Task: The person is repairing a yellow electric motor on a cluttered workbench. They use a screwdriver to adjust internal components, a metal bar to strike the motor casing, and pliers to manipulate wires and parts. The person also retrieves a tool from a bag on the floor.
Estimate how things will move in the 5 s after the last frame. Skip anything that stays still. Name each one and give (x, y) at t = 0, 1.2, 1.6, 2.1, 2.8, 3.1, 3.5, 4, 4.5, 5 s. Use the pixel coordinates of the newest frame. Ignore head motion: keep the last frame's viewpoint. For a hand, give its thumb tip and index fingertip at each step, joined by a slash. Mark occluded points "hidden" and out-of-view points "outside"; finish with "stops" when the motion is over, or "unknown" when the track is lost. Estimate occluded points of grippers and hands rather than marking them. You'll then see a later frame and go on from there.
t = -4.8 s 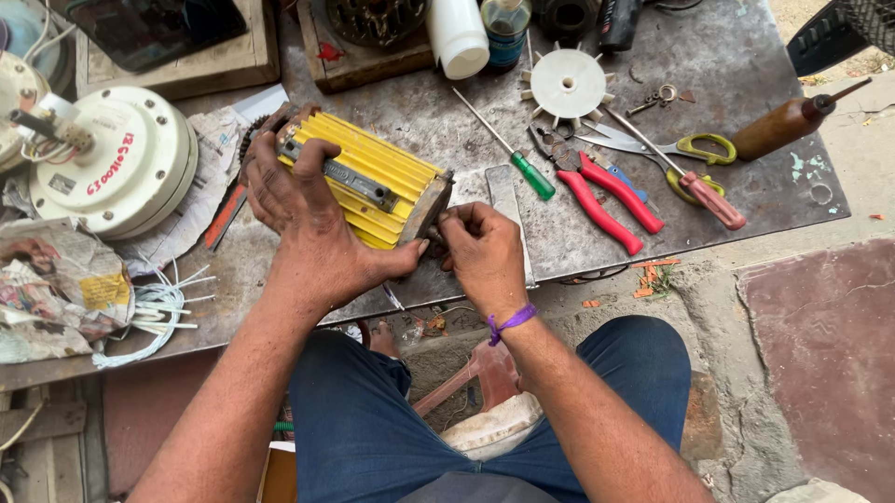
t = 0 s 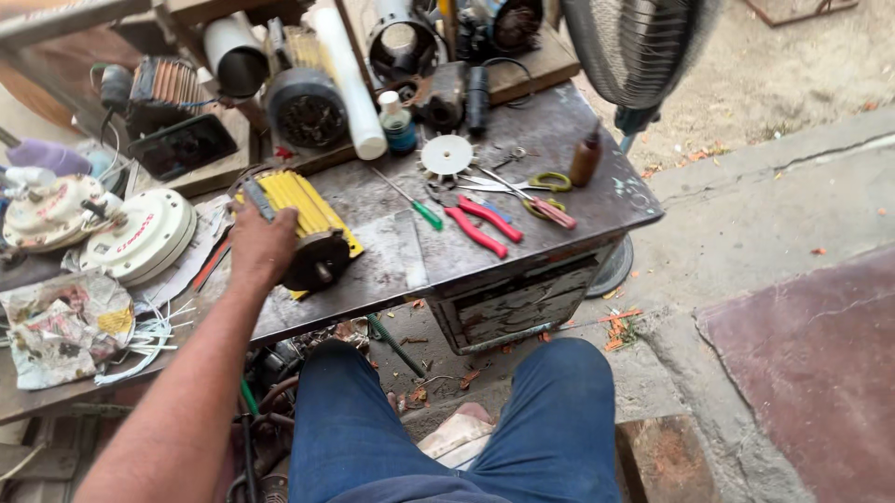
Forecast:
yellow electric motor: (298, 226) (270, 232) (277, 230) (278, 229) (279, 235) (279, 242) (278, 245) (278, 249) (284, 231) (284, 231)
steel long-nose pliers: hidden (193, 342) (211, 328) (99, 304) (324, 286) (243, 288) stops
green-handled screwdriver: (414, 204) (414, 204) (414, 204) (414, 204) (414, 204) (414, 204) (426, 207) (438, 329) (344, 405) (300, 401)
left hand: (290, 205)/(258, 187) (271, 309)/(275, 311) (271, 303)/(290, 321) (269, 304)/(297, 323) (282, 303)/(290, 304) (281, 308)/(294, 310) (284, 313)/(295, 316) (285, 311)/(304, 326) (286, 324)/(308, 329) (287, 312)/(312, 316)
right hand: (764, 492)/(814, 463) (414, 394)/(368, 370) (409, 384)/(374, 373) (397, 326)/(403, 348) (525, 324)/(518, 301) (474, 255)/(483, 237) (456, 226)/(453, 200) (461, 340)/(458, 311) (358, 421)/(356, 407) (299, 417)/(294, 405)

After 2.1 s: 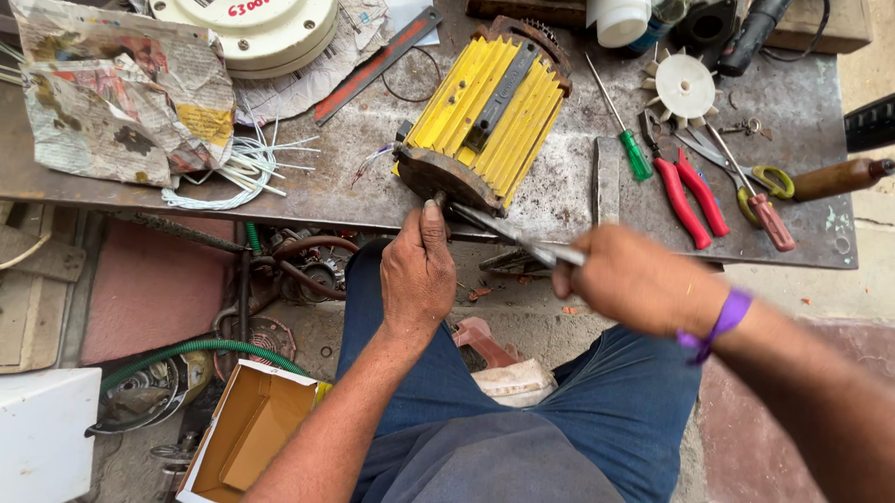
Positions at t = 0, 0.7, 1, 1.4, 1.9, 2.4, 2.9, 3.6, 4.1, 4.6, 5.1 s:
yellow electric motor: (484, 119) (475, 125) (471, 134) (468, 139) (462, 142) (477, 121) (477, 121) (477, 121) (477, 121) (477, 121) (469, 120)
steel long-nose pliers: (520, 240) (703, 262) (748, 277) stops
green-handled screwdriver: (622, 130) (622, 130) (622, 130) (629, 138) (622, 294) (505, 350) (440, 328) (442, 327) (434, 333) (633, 227) (638, 83)
flat metal bar: (607, 184) (607, 184) (607, 184) (607, 184) (607, 184) (607, 184) (607, 184) (607, 184) (607, 184) (607, 184) (599, 159)
left hand: (432, 209)/(442, 235) (443, 210)/(436, 210) (435, 214)/(440, 218) (436, 221)/(440, 226) (431, 217)/(446, 240) (429, 233)/(440, 241) (442, 222)/(456, 230) (450, 222)/(455, 232) (446, 224)/(452, 235) (495, 120)/(412, 58) (447, 102)/(441, 66)
right hand: (577, 277)/(577, 302) (674, 299)/(666, 271) (648, 210)/(662, 191) (633, 168)/(636, 133) (617, 302)/(616, 269) (504, 364)/(488, 343) (435, 343)/(415, 322) (441, 343)/(412, 319) (417, 357)/(422, 342) (620, 241)/(631, 216) (578, 195)/(598, 174)

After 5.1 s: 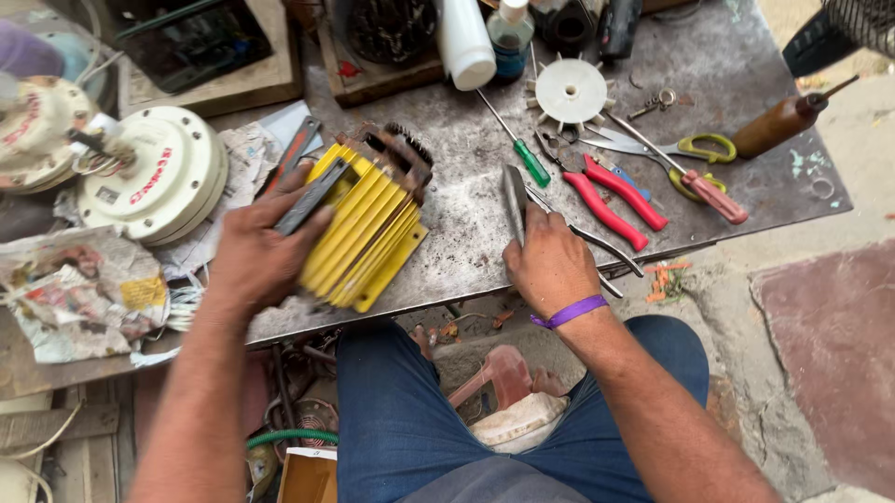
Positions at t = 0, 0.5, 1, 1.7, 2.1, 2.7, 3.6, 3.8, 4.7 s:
yellow electric motor: (357, 224) (328, 217) (329, 216) (323, 224) (323, 227) (311, 236) (320, 244) (319, 241) (302, 248)
flat metal bar: (516, 210) (497, 138) (451, 166) (447, 171) (473, 154) (460, 205) (460, 199) (461, 201) (467, 209)
left hand: (329, 217)/(324, 185) (296, 230)/(304, 192) (297, 227)/(306, 192) (285, 236)/(298, 194) (282, 240)/(290, 199) (208, 282)/(201, 247) (221, 275)/(251, 303) (228, 274)/(239, 276) (196, 284)/(213, 314)
right hand: (515, 244)/(535, 217) (499, 161)/(485, 142) (459, 190)/(451, 163) (455, 184)/(441, 162) (476, 170)/(473, 143) (450, 221)/(445, 155) (443, 150)/(441, 180) (431, 182)/(415, 166) (489, 208)/(492, 218)

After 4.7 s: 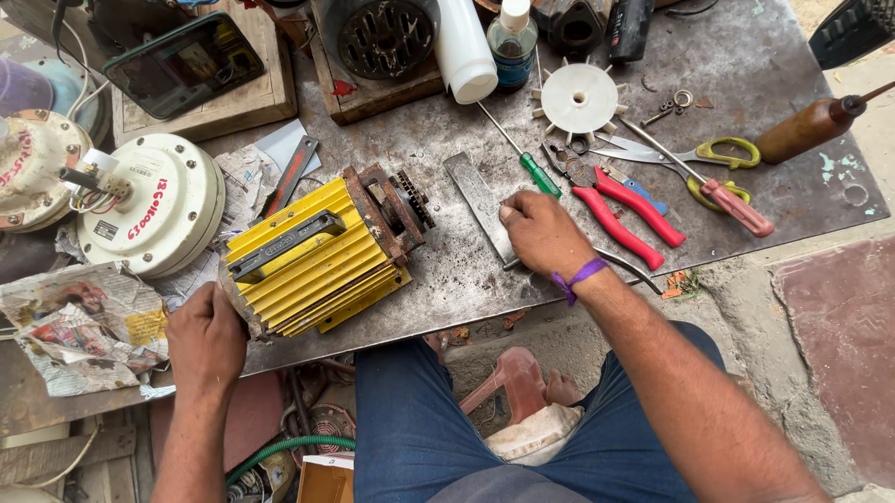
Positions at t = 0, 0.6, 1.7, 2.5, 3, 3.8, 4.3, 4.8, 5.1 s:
yellow electric motor: (319, 251) (318, 248) (303, 259) (314, 260) (323, 248) (338, 245) (324, 251) (326, 250) (330, 260)
flat metal bar: (481, 210) (485, 171) (436, 205) (491, 202) (477, 193) (520, 241) (519, 231) (517, 224) (496, 223)
left hand: (219, 289)/(236, 317) (233, 291)/(257, 278) (230, 310)/(247, 291) (234, 301)/(248, 292) (236, 283)/(248, 282) (248, 274)/(278, 283) (227, 200)/(243, 183) (351, 238)/(366, 162) (352, 233)/(364, 179)
right hand: (503, 209)/(507, 219) (491, 189)/(502, 158) (443, 219)/(442, 190) (495, 214)/(503, 186) (486, 213)/(488, 185) (503, 253)/(516, 223) (507, 255)/(535, 217) (506, 250)/(536, 217) (492, 248)/(508, 216)

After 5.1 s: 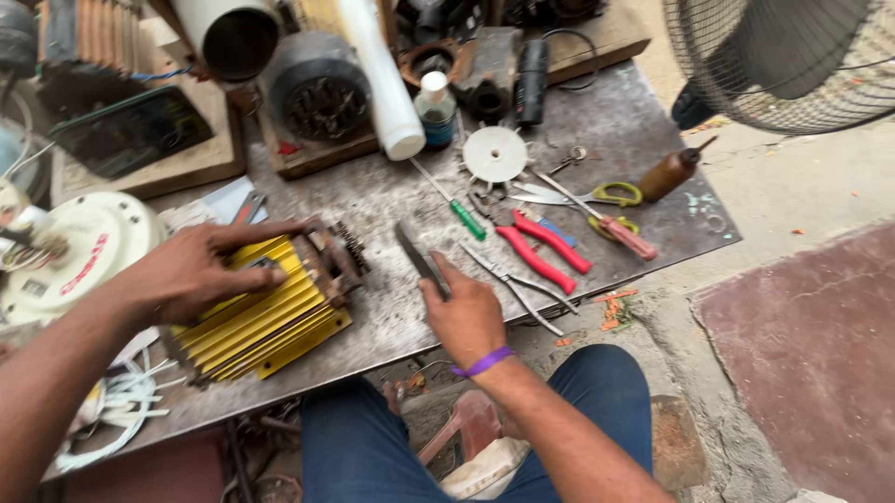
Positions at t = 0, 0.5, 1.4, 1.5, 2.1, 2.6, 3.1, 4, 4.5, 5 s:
yellow electric motor: (263, 307) (306, 305) (321, 285) (324, 285) (310, 283) (317, 277) (323, 278) (332, 274) stops
flat metal bar: (422, 261) (401, 226) stops
left hand: (287, 277)/(296, 228) (275, 259)/(250, 228) (275, 239)/(263, 212) (276, 232)/(256, 206) (271, 228)/(266, 214) (276, 222)/(275, 210) (281, 221)/(279, 207) stops
right hand: (420, 284)/(433, 255) (576, 169)/(582, 160) (403, 296)/(405, 287) (396, 294)/(400, 282) (393, 282)/(393, 281) (417, 264)/(404, 283) (396, 281)/(402, 271) (410, 258)/(409, 289) (396, 277)/(397, 280) (417, 261)/(408, 286)

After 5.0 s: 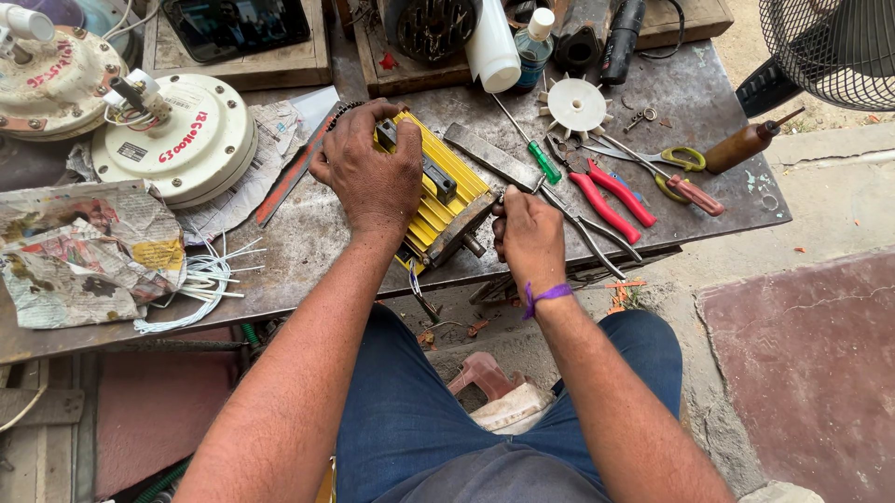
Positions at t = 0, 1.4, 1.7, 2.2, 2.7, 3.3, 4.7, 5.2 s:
yellow electric motor: (434, 193) (427, 191) (433, 190) (432, 189) (442, 193) (442, 189) (430, 261) (422, 252)
left hand: (403, 126)/(395, 118) (397, 126)/(386, 113) (402, 123)/(392, 113) (399, 126)/(390, 116) (407, 126)/(398, 116) (406, 123)/(402, 119) (473, 222)/(450, 237) (468, 213)/(450, 231)
right hand: (512, 193)/(497, 217) (505, 191)/(492, 223) (514, 209)/(497, 218) (509, 230)/(491, 232) (550, 199)/(531, 199) (639, 105)/(644, 104) (480, 314)/(478, 304) (481, 297)/(467, 313)

